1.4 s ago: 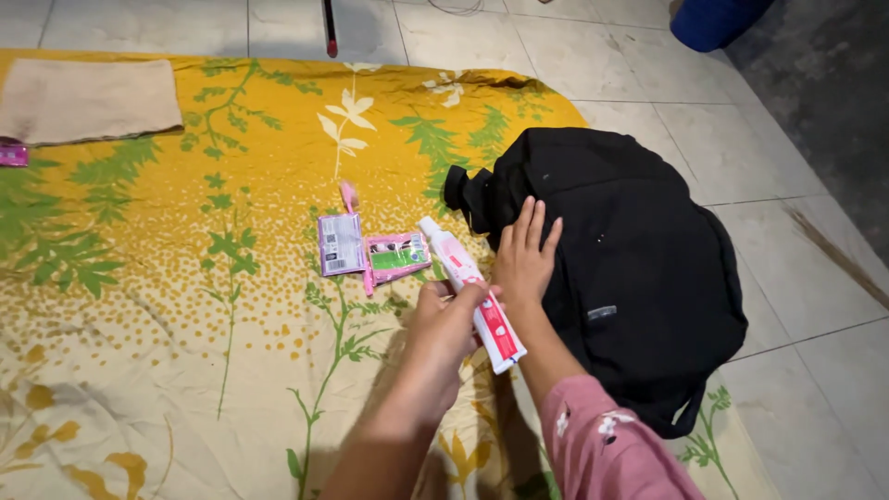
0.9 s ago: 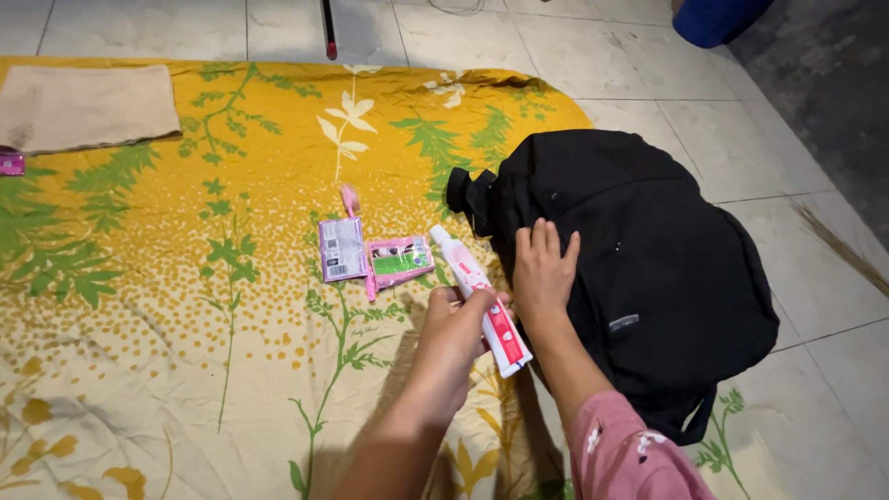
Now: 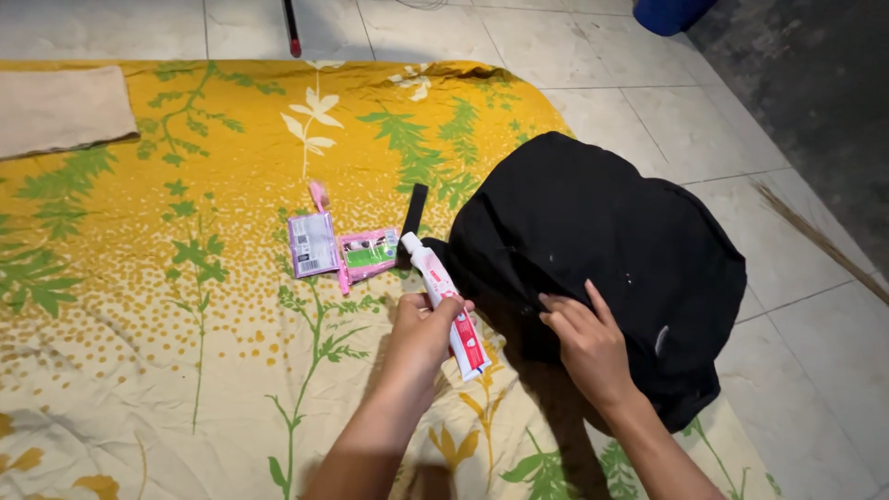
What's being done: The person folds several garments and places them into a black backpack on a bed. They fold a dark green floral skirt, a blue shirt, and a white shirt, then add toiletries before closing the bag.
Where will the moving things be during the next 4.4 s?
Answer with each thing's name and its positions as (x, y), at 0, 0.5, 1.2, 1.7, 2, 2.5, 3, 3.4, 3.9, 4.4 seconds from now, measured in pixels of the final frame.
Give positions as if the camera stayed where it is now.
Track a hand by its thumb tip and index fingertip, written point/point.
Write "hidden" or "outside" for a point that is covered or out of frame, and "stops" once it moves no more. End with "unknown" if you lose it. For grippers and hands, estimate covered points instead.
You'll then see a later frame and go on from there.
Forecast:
white and red toothpaste tube: (446, 306) (468, 312) (488, 324) (482, 322) (467, 320) (427, 309) (376, 282) (381, 263) (494, 256) (545, 294)
pink and green sachet: (368, 253) (368, 253) (368, 253) (368, 253) (368, 253) (368, 253) (368, 253) (399, 233) (523, 251) (577, 290)
left hand: (455, 299)/(444, 297) (478, 308)/(466, 303) (499, 327)/(487, 319) (493, 320)/(481, 314) (473, 314)/(463, 311) (433, 303)/(424, 299) (389, 276)/(383, 266) (384, 256)/(394, 255) (499, 250)/(506, 252) (557, 284)/(557, 288)
right hand: (553, 320)/(547, 317) (578, 293)/(597, 269) (646, 237)/(646, 229) (631, 264)/(617, 225) (564, 261)/(565, 218) (450, 230)/(442, 213) (386, 274)/(374, 237) (415, 250)/(411, 240) (537, 247)/(516, 257) (632, 245)/(635, 231)

